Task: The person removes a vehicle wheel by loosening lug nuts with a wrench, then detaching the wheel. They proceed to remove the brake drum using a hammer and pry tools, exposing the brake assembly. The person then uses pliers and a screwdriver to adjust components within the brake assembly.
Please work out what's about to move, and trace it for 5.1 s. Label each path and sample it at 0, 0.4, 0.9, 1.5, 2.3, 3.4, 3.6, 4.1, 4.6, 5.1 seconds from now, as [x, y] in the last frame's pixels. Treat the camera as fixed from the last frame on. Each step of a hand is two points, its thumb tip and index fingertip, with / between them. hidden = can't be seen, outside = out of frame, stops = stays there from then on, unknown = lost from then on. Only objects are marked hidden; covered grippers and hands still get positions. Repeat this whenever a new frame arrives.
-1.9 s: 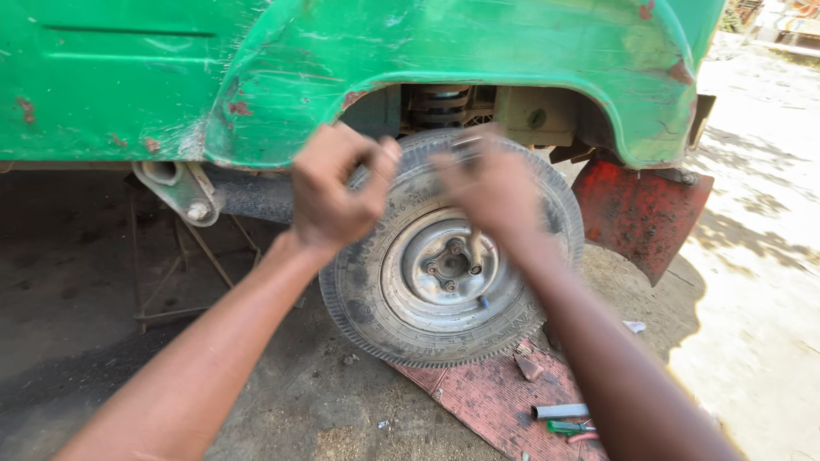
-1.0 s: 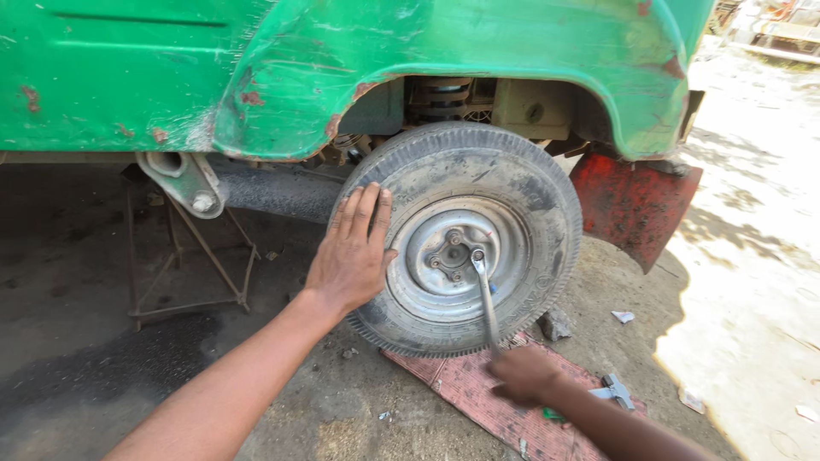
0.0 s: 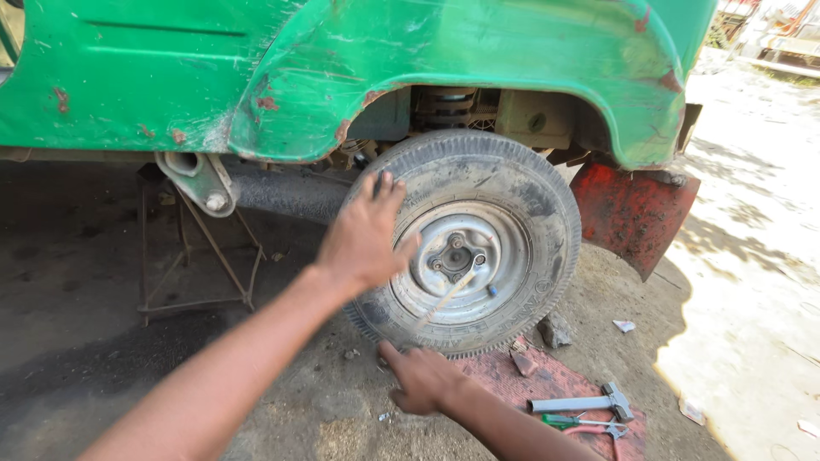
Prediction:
silver ring wrench: [442, 301] [478, 313] [545, 243] [443, 312] [506, 309] [462, 309] [521, 295] [490, 216] [471, 309] [544, 299]
left hand: [414, 235]/[396, 185] [405, 251]/[400, 183] [407, 230]/[397, 190] [401, 249]/[397, 200] [394, 272]/[389, 208] [363, 200]/[344, 198] [373, 219]/[346, 201] [348, 171]/[335, 194] [361, 216]/[343, 218] [404, 217]/[371, 187]
right hand: [398, 391]/[383, 348] [462, 395]/[474, 382] [598, 219]/[598, 223] [418, 390]/[396, 358] [539, 373]/[521, 363] [432, 379]/[441, 374] [559, 342]/[563, 343] [473, 166]/[489, 160] [462, 387]/[466, 377] [548, 334]/[584, 347]

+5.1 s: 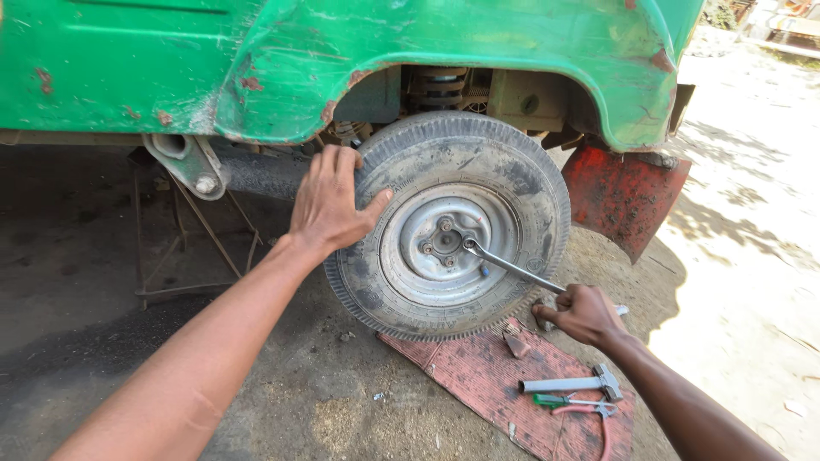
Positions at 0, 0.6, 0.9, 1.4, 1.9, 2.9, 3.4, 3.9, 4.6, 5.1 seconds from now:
silver ring wrench: [532, 278] [503, 254] [498, 257] [515, 192] [396, 232] [515, 240] [504, 250] [494, 259] [400, 230] [508, 244]
left hand: [389, 197]/[355, 167] [396, 191]/[352, 160] [397, 193]/[354, 160] [389, 180]/[350, 145] [295, 163]/[305, 181] [343, 254]/[318, 217] [299, 159]/[302, 190] [305, 202]/[292, 210] [305, 173]/[302, 179] [323, 179]/[318, 184]
right hand: [535, 312]/[570, 324] [514, 274]/[550, 302] [508, 277]/[543, 305] [554, 159]/[566, 161] [334, 238]/[336, 230] [574, 261]/[564, 260] [372, 169]/[386, 153] [542, 312]/[531, 298] [311, 255]/[342, 230] [552, 279]/[564, 285]

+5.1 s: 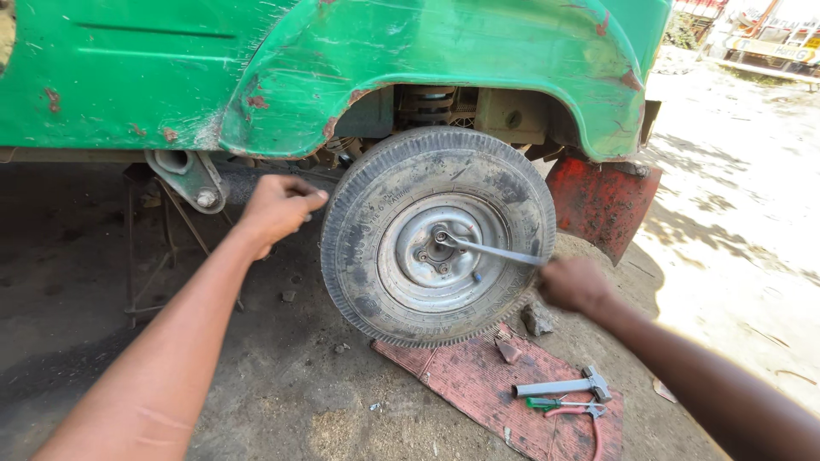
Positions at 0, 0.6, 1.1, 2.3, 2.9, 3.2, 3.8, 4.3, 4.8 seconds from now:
silver ring wrench: [502, 254] [427, 204] [466, 291] [489, 302] [512, 345] [477, 378] stops
steel lug nut: [464, 247] [464, 247] [464, 247] [464, 247] [464, 247] [464, 247] [459, 243] [438, 322] [417, 404]
left hand: [325, 196]/[320, 200] [316, 183]/[311, 188] [309, 197]/[303, 200] [430, 240]/[444, 240] [437, 237]/[447, 231] [445, 243]/[443, 233] [441, 241]/[436, 231] [412, 267]/[420, 254] [415, 259]/[419, 253]
right hand: [545, 286]/[556, 292] [380, 158]/[368, 142] [474, 354]/[475, 356] [532, 320]/[527, 317] [548, 351]/[556, 357] [502, 300]/[510, 298] [455, 254]/[455, 249] [471, 270]/[459, 271] [443, 278]/[453, 266]

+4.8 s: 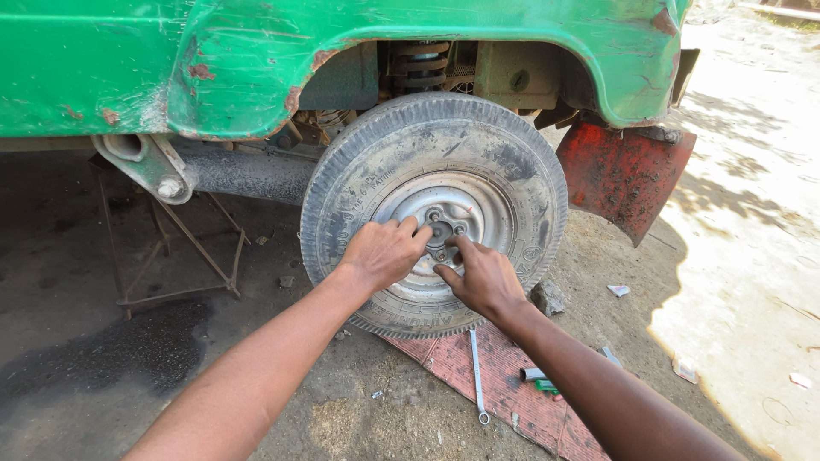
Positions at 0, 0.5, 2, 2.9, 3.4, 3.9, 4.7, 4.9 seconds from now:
left hand: [407, 246]/[412, 239] [416, 251]/[413, 244] [409, 252]/[415, 242] [409, 254]/[407, 248] [325, 173]/[334, 165] [304, 154]/[313, 192] [301, 152]/[305, 160] [300, 168]/[313, 174]
right hand: [439, 268]/[451, 253] [440, 264]/[445, 257] [443, 262]/[440, 253] [448, 265]/[436, 261] [553, 239]/[541, 230] [577, 218]/[550, 227] [568, 217]/[543, 215] [568, 221]/[543, 213]

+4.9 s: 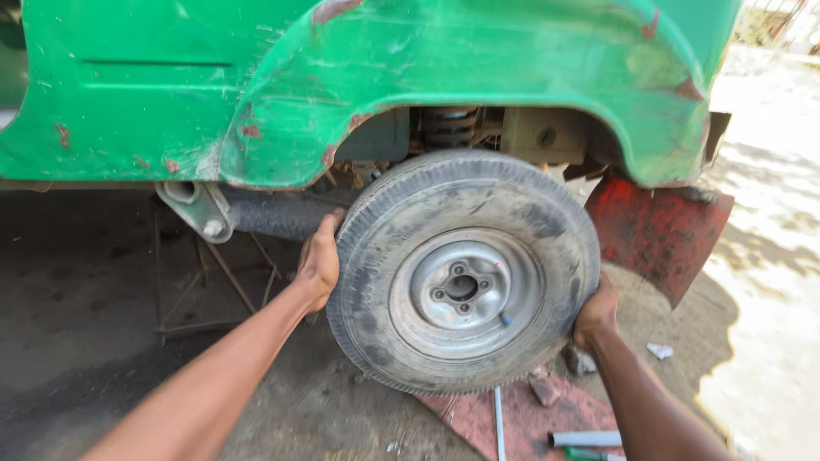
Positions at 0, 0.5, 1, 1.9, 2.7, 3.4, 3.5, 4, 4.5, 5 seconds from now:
wheel with tire and silver rim: [461, 288] [449, 322] [376, 354] [264, 401] [238, 404] stops
left hand: [332, 206]/[344, 210] [286, 277]/[310, 281] [198, 307]/[240, 330] [118, 344]/[117, 374] [227, 405]/[222, 410] [263, 395]/[268, 387] [288, 390]/[293, 386] [413, 403]/[420, 399] [447, 424]/[451, 415] [432, 423]/[437, 421]
right hand: [595, 265]/[569, 255] [593, 268]/[564, 266] [518, 301]/[488, 300] [357, 322]/[357, 336] [255, 382]/[244, 385] [380, 385]/[373, 381] [415, 397]/[409, 393] outside outside outside

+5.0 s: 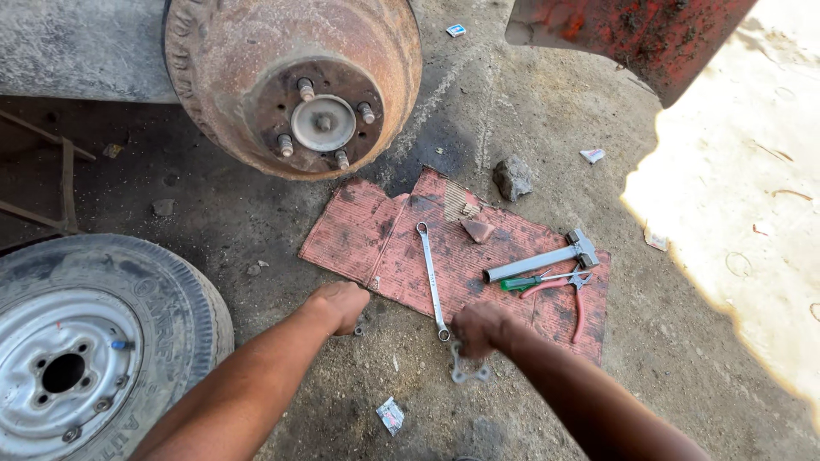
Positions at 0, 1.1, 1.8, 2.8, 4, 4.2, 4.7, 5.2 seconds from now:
four-hole metal plate: [469, 365] [285, 258] [66, 392] [81, 364] stops
gray metal hammer: [543, 260] [543, 260] [543, 260] [543, 260] [543, 260] [543, 260] [561, 258] [551, 273]
left hand: [340, 320]/[346, 314] [274, 265]/[266, 266] outside [50, 253]/[84, 228] [385, 255]/[391, 239] [425, 256]/[428, 243] [433, 244]/[428, 230] [381, 242]/[374, 233]
right hand: [466, 342]/[473, 343] [308, 246]/[300, 242] [79, 375]/[74, 351] [70, 182]/[32, 229] [548, 271]/[550, 252] [532, 259]/[536, 243] [494, 259]/[516, 266] [524, 270]/[530, 268]

